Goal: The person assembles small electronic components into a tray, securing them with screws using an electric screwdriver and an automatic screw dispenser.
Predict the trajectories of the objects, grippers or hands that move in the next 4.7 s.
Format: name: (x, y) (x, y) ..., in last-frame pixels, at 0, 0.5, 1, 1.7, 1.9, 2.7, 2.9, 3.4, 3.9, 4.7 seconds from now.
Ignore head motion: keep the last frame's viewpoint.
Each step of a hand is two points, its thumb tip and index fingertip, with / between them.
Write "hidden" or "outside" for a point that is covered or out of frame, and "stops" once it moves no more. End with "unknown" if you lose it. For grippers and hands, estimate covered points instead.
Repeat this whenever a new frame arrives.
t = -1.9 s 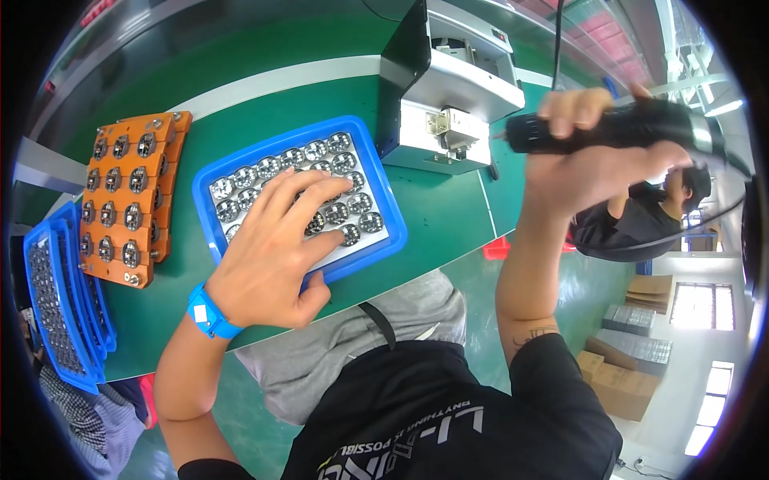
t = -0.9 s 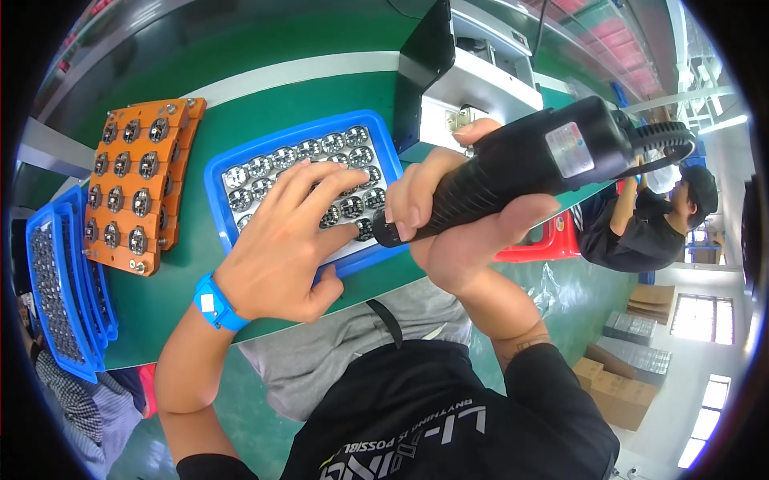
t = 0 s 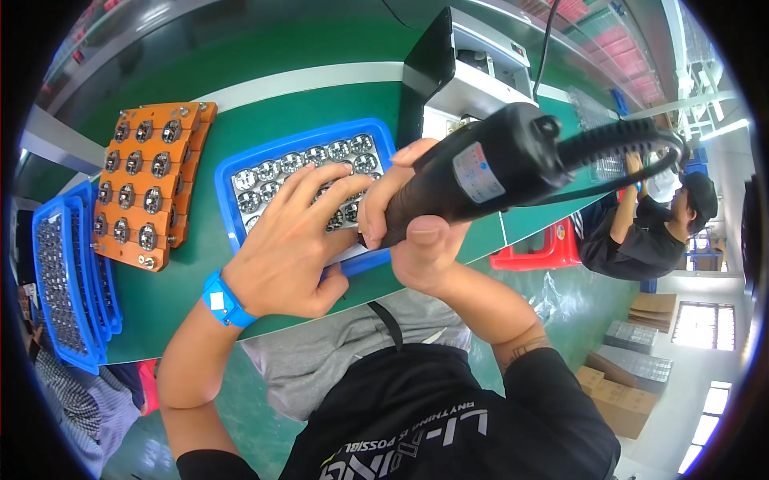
black electric screwdriver: (463, 178) (649, 141) (606, 87) (526, 184) (510, 189) (534, 125) (615, 111) (570, 91) (510, 147) (507, 137)
blue tray of round components: (312, 204) (322, 198) (323, 218) (320, 224) stops
left hand: (331, 270)/(352, 236) (355, 163)/(371, 108) (353, 176)/(363, 133) (344, 249)/(373, 231) (349, 252)/(372, 236) (361, 249)/(371, 233) (357, 246)/(379, 228) (345, 242)/(374, 222) (346, 241)/(365, 225) (353, 239)/(368, 226)
right hand: (438, 225)/(396, 137) (690, 184)/(630, 84) (645, 112)/(560, 53) (587, 252)/(499, 135) (573, 256)/(480, 138) (592, 168)/(482, 78) (669, 148)/(586, 59) (622, 105)/(534, 64) (560, 192)/(440, 121) (544, 186)/(435, 100)

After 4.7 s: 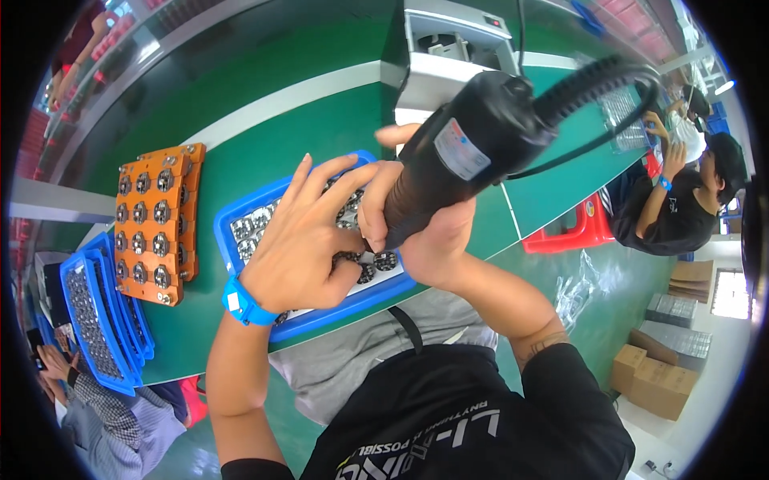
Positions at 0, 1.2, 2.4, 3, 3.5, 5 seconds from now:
black electric screwdriver: (454, 158) (456, 141) (584, 85) (535, 84) (430, 131) (548, 74)
left hand: (339, 267)/(355, 252) (330, 254)/(351, 234) (335, 247)/(353, 228) (320, 248)/(348, 221) (325, 252)/(346, 229) (311, 237)/(338, 201)
right hand: (485, 225)/(383, 123) (520, 197)/(391, 105) (662, 127)/(523, 22) (590, 77)/(490, 59) (454, 170)/(370, 123) (601, 71)/(497, 44)

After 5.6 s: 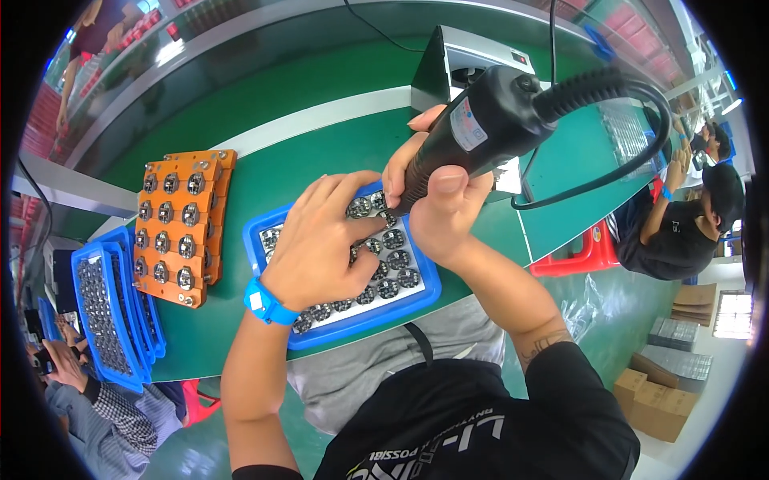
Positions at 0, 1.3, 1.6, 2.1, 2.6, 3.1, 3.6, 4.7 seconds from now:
black electric screwdriver: (466, 136) (592, 110) (568, 123) (453, 129) (432, 132) (625, 130) (587, 106) (462, 126)
right hand: (453, 177)/(415, 122) (639, 134)/(557, 77) (623, 137)/(527, 89) (480, 162)/(402, 123) (411, 183)/(382, 132) (673, 169)/(561, 64) (621, 107)/(544, 76) (495, 171)/(415, 111)

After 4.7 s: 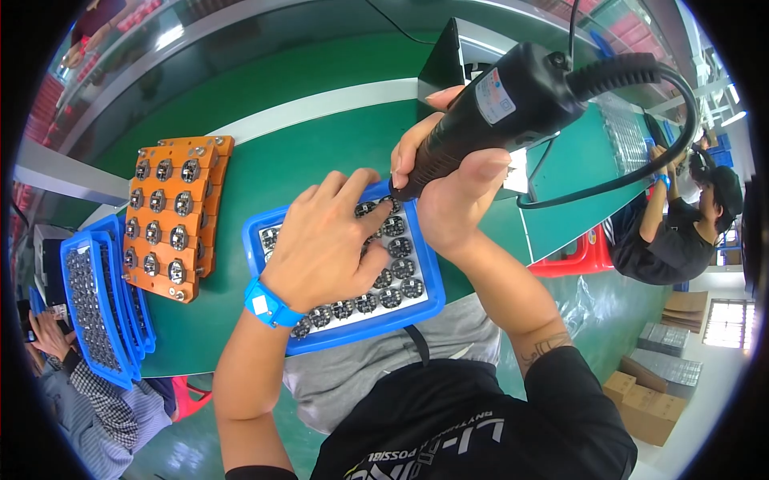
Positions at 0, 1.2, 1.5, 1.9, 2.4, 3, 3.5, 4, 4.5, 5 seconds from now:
black electric screwdriver: (483, 120) (637, 132) (622, 124) (602, 108) (495, 112) (442, 118) (624, 143) (577, 102) (540, 151) (523, 138)
small round circuit board: (389, 205) (389, 205) (389, 205) (389, 205) (389, 205) (389, 205) (389, 205) (389, 205) (392, 203) (356, 184)
left hand: (374, 247)/(380, 209) (375, 237)/(386, 206) (373, 234)/(387, 203) (360, 233)/(378, 202) (355, 238)/(376, 205) (362, 238)/(373, 214) (339, 220)/(367, 181) (375, 220)/(386, 203) (375, 208)/(381, 198) (359, 194)/(337, 154)
right hand: (522, 169)/(431, 102) (697, 177)/(609, 72) (665, 155)/(584, 78) (637, 121)/(556, 77) (525, 144)/(437, 95) (400, 164)/(388, 116) (696, 172)/(610, 65) (654, 106)/(592, 54) (645, 209)/(539, 56) (620, 139)/(529, 52)

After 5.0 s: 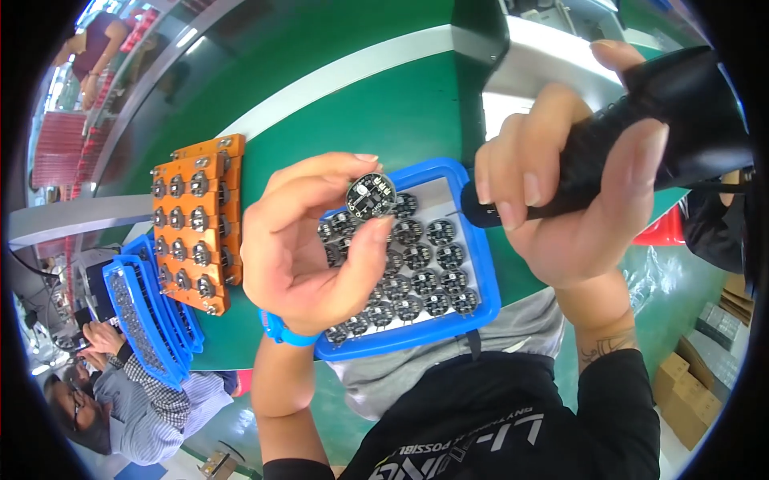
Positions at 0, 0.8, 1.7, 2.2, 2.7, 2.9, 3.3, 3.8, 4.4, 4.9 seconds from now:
black electric screwdriver: (601, 144) (658, 150) hidden (687, 90) (525, 126) (488, 136) (427, 112) (679, 121) (666, 102) (480, 134)
small round circuit board: (371, 197) (389, 183) (435, 205) stops
left hand: (378, 207)/(331, 172) (402, 199)/(373, 160) (341, 177)/(344, 156) (368, 230)/(379, 209) (390, 251)/(392, 227) (388, 253)/(392, 226) (399, 258)/(393, 229) (400, 254)/(394, 219) (377, 255)/(385, 215) (379, 254)/(390, 217)

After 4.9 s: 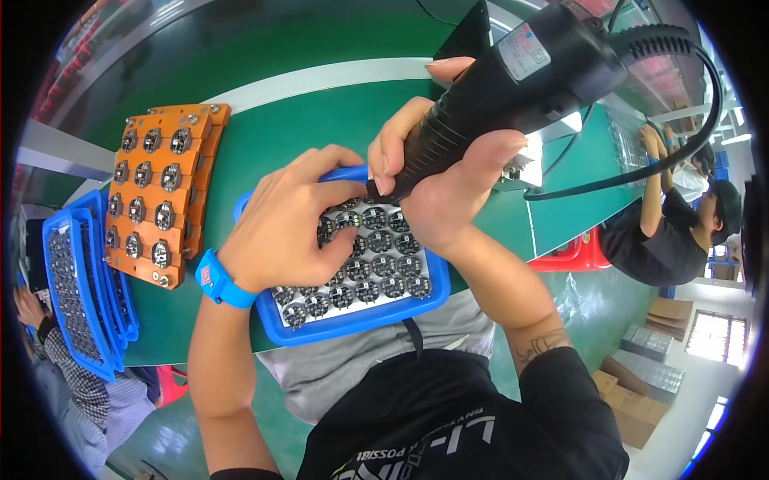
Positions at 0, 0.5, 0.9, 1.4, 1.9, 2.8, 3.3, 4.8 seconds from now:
black electric screwdriver: (490, 106) (456, 96) (556, 97) (647, 138) (587, 150) (486, 111) (650, 140) (464, 123)
left hand: (346, 232)/(360, 197) (345, 234)/(356, 205) (363, 224)/(367, 195) (364, 209)/(363, 195) (357, 210)/(360, 197) (363, 209)/(357, 205) (354, 211)/(360, 195) (351, 244)/(357, 228)
right hand: (545, 153)/(422, 65) (478, 173)/(378, 87) (616, 171)/(475, 34) (688, 176)/(620, 83) (634, 220)/(506, 77) (521, 179)/(410, 83) (697, 193)/(626, 83) (488, 196)/(384, 104)

